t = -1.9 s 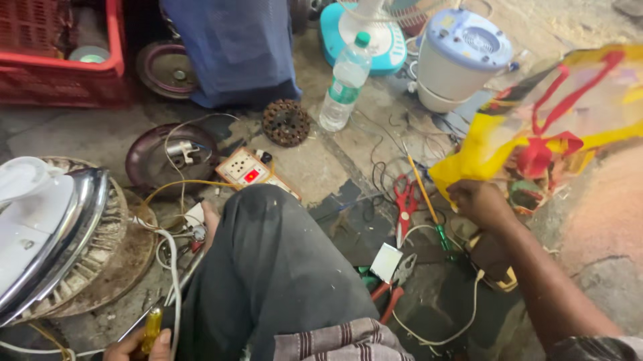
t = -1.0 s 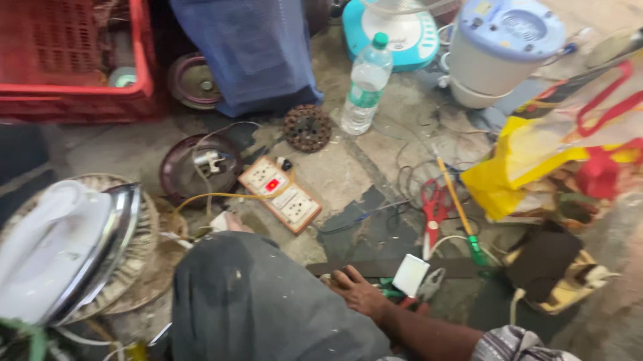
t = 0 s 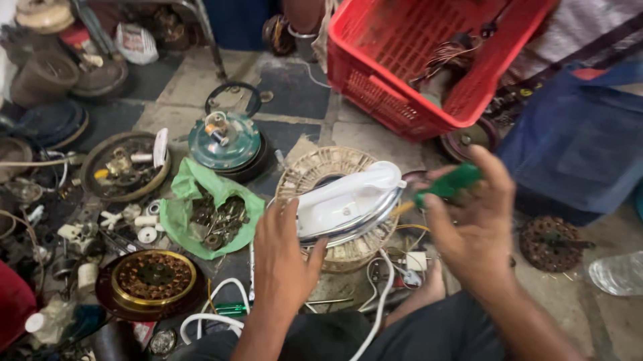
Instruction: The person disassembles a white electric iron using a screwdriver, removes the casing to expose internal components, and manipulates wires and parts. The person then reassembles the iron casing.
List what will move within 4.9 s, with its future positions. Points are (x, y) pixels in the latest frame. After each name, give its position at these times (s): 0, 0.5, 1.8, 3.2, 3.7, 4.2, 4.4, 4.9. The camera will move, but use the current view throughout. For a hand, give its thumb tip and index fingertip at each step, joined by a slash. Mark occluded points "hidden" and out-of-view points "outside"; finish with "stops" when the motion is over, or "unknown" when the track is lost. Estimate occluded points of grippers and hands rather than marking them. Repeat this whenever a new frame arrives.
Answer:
green-handled screwdriver with short orange shaft: (438, 191) (387, 183) (362, 184) (348, 185) (353, 184) (349, 188) (355, 186) (351, 191)
left hand: (324, 248)/(300, 205) (362, 230)/(342, 180) (359, 221)/(341, 183) (354, 222)/(334, 183) (356, 221)/(336, 182) (354, 224)/(333, 186) (351, 228)/(333, 190) (343, 227)/(339, 208)
right hand: (430, 203)/(480, 151) (383, 191)/(404, 148) (377, 139)/(367, 167) (357, 135)/(337, 169) (370, 127)/(354, 155) (365, 135)/(345, 165) (361, 137)/(345, 166) (344, 186)/(355, 174)

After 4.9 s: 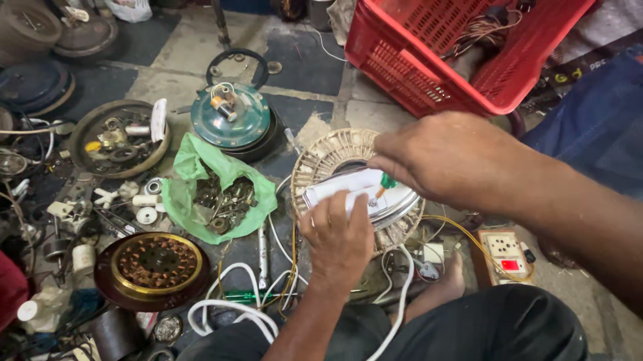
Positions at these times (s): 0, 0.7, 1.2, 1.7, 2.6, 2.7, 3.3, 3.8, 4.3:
left hand: (368, 217)/(365, 197) (374, 212)/(362, 195) stops
right hand: (382, 176)/(393, 162) (385, 174)/(376, 151) (387, 186)/(367, 163) (389, 180)/(384, 164) (393, 183)/(385, 160) (392, 186)/(373, 168) (403, 185)/(387, 162) (400, 187)/(384, 167) (403, 187)/(383, 168)

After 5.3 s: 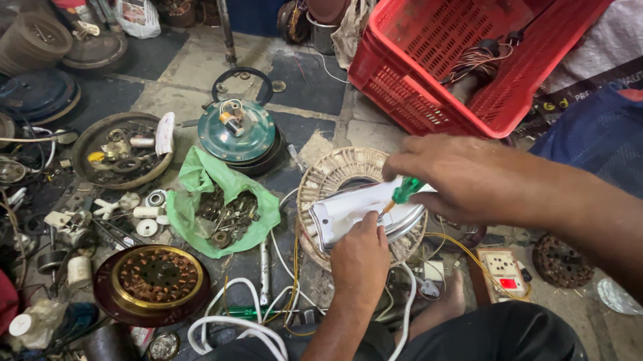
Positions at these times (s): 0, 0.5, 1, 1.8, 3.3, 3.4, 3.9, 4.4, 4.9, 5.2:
green-handled screwdriver with short orange shaft: (402, 194) (403, 194) (402, 196) (405, 192) (408, 187) (405, 193) (411, 191) (479, 129) (404, 150) (424, 175)
left hand: (382, 228)/(374, 216) (383, 227)/(374, 216) (382, 225)/(375, 216) (382, 222)/(375, 224) (386, 220)/(380, 217) (386, 220)/(380, 220) (374, 214)/(373, 213) (363, 226)/(364, 220) (370, 233)/(370, 225) (361, 219)/(362, 217)
right hand: (405, 198)/(394, 181) (413, 198)/(392, 185) (409, 199)/(397, 186) (406, 197)/(401, 183) (410, 192)/(406, 175) (411, 193)/(406, 179) (439, 199)/(425, 185) (499, 129)/(511, 89) (407, 173)/(387, 166) (423, 199)/(407, 192)

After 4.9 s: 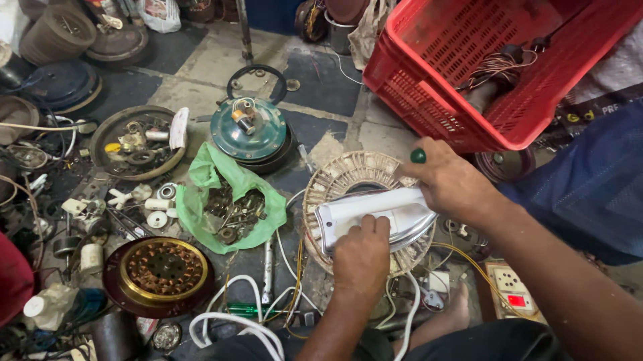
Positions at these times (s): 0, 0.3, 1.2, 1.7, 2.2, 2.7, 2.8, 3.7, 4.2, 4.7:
white electric iron: (377, 217) (385, 218) (379, 240) (374, 241) (377, 242) (386, 228) (382, 229) (389, 217) stops
green-handled screwdriver with short orange shaft: (418, 157) (437, 183) (454, 244) (452, 225) (442, 233) (427, 225) (427, 227) (426, 215) (431, 211) (430, 211)
left hand: (378, 238)/(379, 231) (369, 225)/(371, 223) (365, 228)/(367, 221) (365, 231)/(365, 225) (368, 229)/(365, 225) (381, 272)/(373, 225) (389, 285)/(376, 230) (393, 266)/(386, 217) (392, 267)/(381, 218) (395, 268)/(388, 219)
right hand: (420, 181)/(399, 173) (434, 208)/(419, 200) (453, 230)/(461, 201) (450, 225)/(479, 195) (449, 243)/(447, 211) (454, 189)/(435, 207) (450, 190)/(432, 211) (463, 160)/(427, 188) (475, 151)/(431, 181) (469, 163)/(428, 191)

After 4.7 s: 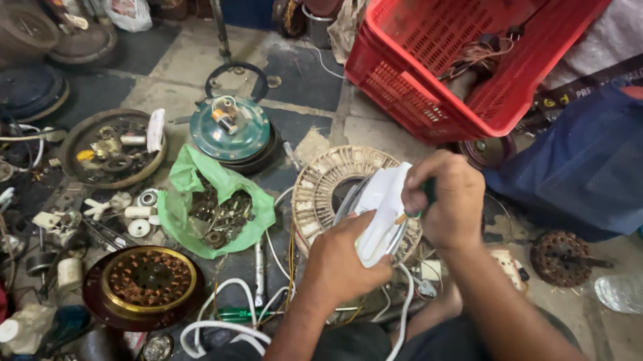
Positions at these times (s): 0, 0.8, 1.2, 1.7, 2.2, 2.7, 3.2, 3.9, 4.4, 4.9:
left hand: (387, 259)/(377, 211) (385, 258)/(380, 210) (386, 261)/(375, 211) (385, 261)/(377, 213) (384, 262)/(372, 214) (386, 260)/(375, 212) (391, 256)/(374, 208) (374, 231)/(366, 195) (368, 235)/(359, 201) (368, 234)/(359, 200)
right hand: (455, 150)/(416, 180) (482, 157)/(437, 173) (462, 151)/(422, 180) (454, 149)/(420, 195) (454, 158)/(416, 205) (463, 155)/(421, 181) (457, 151)/(423, 183) (435, 156)/(426, 162) (461, 141)/(422, 168) (481, 154)/(432, 183)

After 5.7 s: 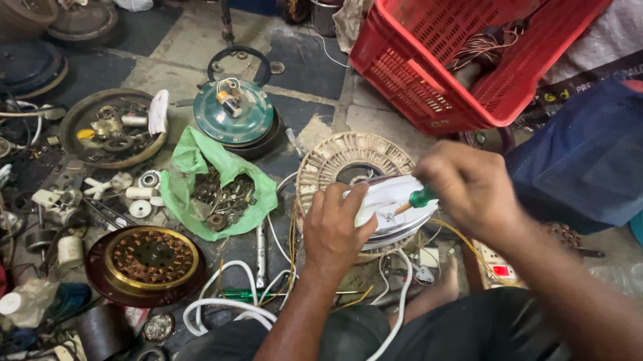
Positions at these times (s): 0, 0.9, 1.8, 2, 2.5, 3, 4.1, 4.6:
green-handled screwdriver with short orange shaft: (420, 199) (438, 192) (432, 187) (437, 186) (431, 192) (432, 186) (426, 192) (434, 188)
left hand: (372, 218)/(365, 184) (382, 210)/(373, 179) (379, 215)/(371, 181) (379, 217)/(370, 182) (376, 219)/(367, 183) stops
right hand: (418, 160)/(417, 170) (447, 193)/(458, 179) (489, 131)/(445, 155) (504, 129)/(451, 152) (484, 135)/(430, 160) (483, 134)/(442, 160) (472, 129)/(424, 159) (501, 131)/(453, 146)

